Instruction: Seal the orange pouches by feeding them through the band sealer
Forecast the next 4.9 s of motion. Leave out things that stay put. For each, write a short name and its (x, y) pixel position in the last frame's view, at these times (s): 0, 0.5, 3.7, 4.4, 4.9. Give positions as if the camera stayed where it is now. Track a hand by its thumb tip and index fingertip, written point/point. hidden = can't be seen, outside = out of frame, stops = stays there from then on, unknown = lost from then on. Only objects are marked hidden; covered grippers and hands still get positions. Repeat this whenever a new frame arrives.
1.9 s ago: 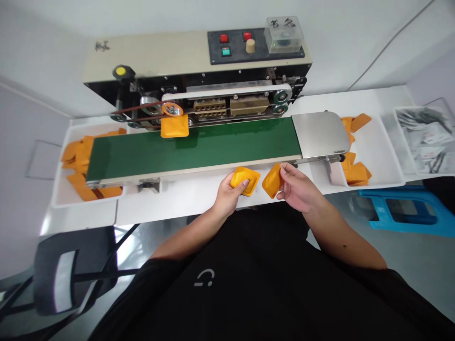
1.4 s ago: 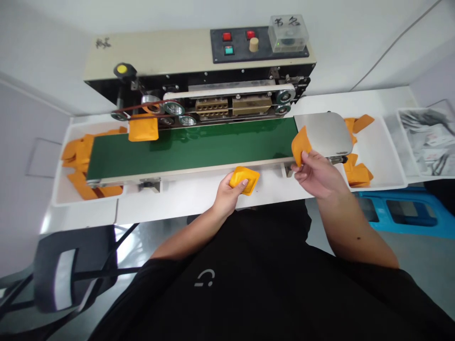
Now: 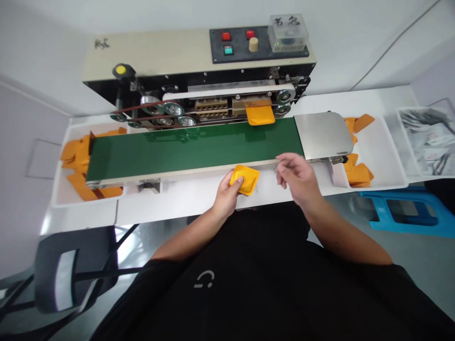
orange pouch: (245, 179) (255, 178) (99, 143) stops
orange pouch: hidden hidden hidden (279, 173) (287, 160)
left hand: (243, 176)/(243, 174) (256, 180)/(254, 176) (257, 186)/(254, 185) (275, 183)/(271, 170) (246, 178)/(247, 175)
right hand: (276, 166)/(278, 158) (257, 185)/(258, 185) unknown

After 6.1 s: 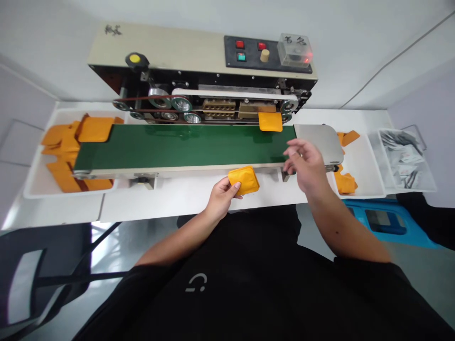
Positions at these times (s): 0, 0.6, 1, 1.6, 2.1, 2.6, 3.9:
orange pouch: (243, 180) (254, 178) (255, 178) (260, 187) (304, 135) (297, 118) (224, 122)
orange pouch: hidden hidden hidden (258, 206) (248, 197) (247, 197) (303, 142)
left hand: (241, 183)/(241, 181) (255, 185)/(248, 181) (253, 183)/(248, 181) (248, 201)/(251, 204) (243, 199)/(241, 198) (242, 199)/(241, 199) (250, 183)/(246, 182)
right hand: (285, 149)/(287, 145) (262, 182)/(265, 184) (264, 180)/(266, 182) (267, 183)/(269, 179) (306, 137)/(307, 134) (299, 121)/(299, 120) (300, 149)/(303, 155)

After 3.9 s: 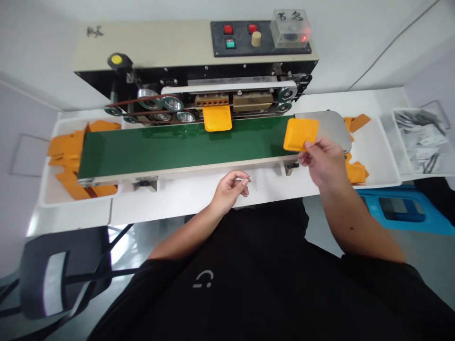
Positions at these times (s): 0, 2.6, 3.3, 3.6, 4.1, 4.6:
orange pouch: (301, 134) (124, 134) (124, 134) (124, 134) hidden hidden
orange pouch: hidden (379, 150) (286, 163) (296, 158) (318, 132) (305, 106)
orange pouch: hidden hidden hidden (262, 165) (254, 172) (249, 175)
left hand: (249, 180)/(246, 179) (259, 183)/(254, 184) (280, 171)/(272, 158) (262, 170)/(258, 165) (250, 176)/(247, 169) (246, 179)/(244, 174)
right hand: (301, 140)/(305, 147) (370, 152)/(384, 148) (291, 162)/(291, 154) (299, 156)/(300, 157) (313, 135)/(317, 134) (305, 112)/(307, 112)

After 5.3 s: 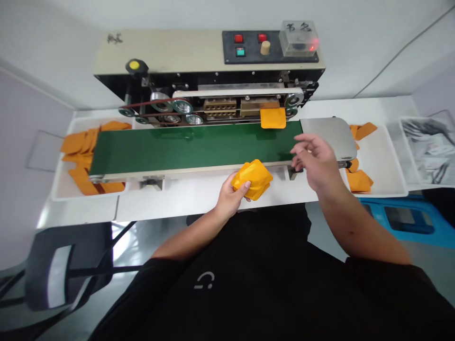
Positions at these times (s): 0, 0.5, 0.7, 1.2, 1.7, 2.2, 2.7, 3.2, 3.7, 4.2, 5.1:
orange pouch: (252, 177) (264, 178) (279, 168) (319, 149) (320, 123) (305, 113) (274, 117) stops
orange pouch: hidden hidden (255, 179) (256, 182) (254, 182) (249, 181) (252, 180) (259, 179) (267, 177) (308, 150) (295, 114)
left hand: (250, 182)/(247, 177) (264, 185)/(257, 174) (263, 185)/(256, 175) (260, 186)/(253, 180) (256, 185)/(250, 179) (251, 184)/(246, 179) (254, 183)/(249, 178) (264, 184)/(255, 178) (265, 191)/(257, 181) (259, 189)/(251, 183) (255, 189)/(247, 183)
right hand: (292, 147)/(295, 140) (275, 175)/(277, 176) (287, 166)/(290, 167) (307, 153)/(317, 149) (322, 123)/(324, 129) (304, 113)/(309, 120) (306, 138)/(309, 136) (268, 181)/(267, 175) (276, 176)/(281, 177) (303, 152)/(308, 147) (295, 112)/(296, 119)

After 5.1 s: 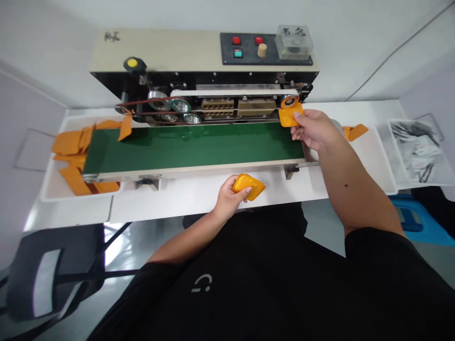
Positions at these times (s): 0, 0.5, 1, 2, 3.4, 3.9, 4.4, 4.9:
orange pouch: (291, 115) (264, 118) (264, 118) (264, 118) (264, 118) hidden hidden hidden
orange pouch: (248, 185) (253, 185) (261, 182) (277, 178) (284, 116) stops
orange pouch: hidden hidden hidden (263, 191) (254, 187) (260, 176) (263, 177) (315, 121)
left hand: (253, 187)/(245, 182) (253, 184)/(249, 181) (266, 186)/(255, 182) (272, 192)/(259, 187) (256, 185)/(249, 185) (259, 178)/(257, 174) (268, 184)/(263, 180) (260, 187)/(255, 187)
right hand: (291, 112)/(292, 119) (274, 174)/(275, 169) (269, 185)/(272, 182) (275, 178)/(277, 176) (301, 120)/(309, 114) (265, 180)/(264, 175) (264, 182)/(267, 180) (311, 119)/(314, 127)

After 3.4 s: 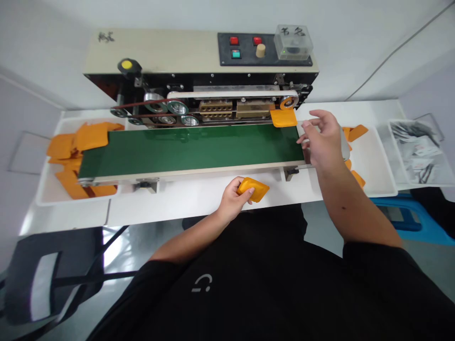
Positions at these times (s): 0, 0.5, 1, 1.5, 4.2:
orange pouch: (253, 189) (259, 179) (262, 180) (315, 125) (163, 126)
left hand: (255, 189)/(248, 187) (258, 181)/(256, 176) (267, 188)/(262, 183) (259, 191)/(254, 190) (300, 194)/(295, 173)
right hand: (301, 122)/(308, 115) (264, 183)/(263, 177) (263, 186)/(267, 183) (311, 121)/(314, 129) unknown

